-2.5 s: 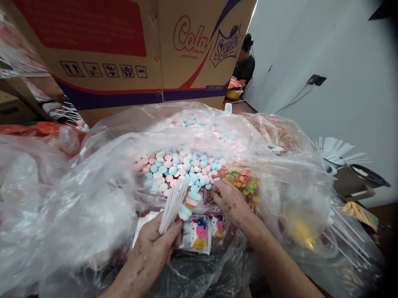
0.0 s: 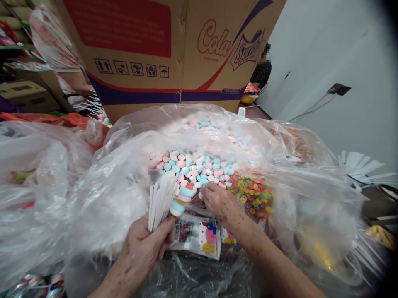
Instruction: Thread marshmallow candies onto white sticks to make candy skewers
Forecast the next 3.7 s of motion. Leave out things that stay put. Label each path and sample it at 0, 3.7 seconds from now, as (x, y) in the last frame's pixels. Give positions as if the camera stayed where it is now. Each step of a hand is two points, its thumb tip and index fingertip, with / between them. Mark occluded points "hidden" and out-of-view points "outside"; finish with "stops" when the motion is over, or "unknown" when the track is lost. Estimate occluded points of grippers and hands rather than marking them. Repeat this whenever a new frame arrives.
marshmallow candy skewer: (182, 199) (372, 232)
left hand: (176, 217)/(171, 239) (183, 208)/(184, 236)
right hand: (206, 196)/(201, 200) (228, 191)/(222, 193)

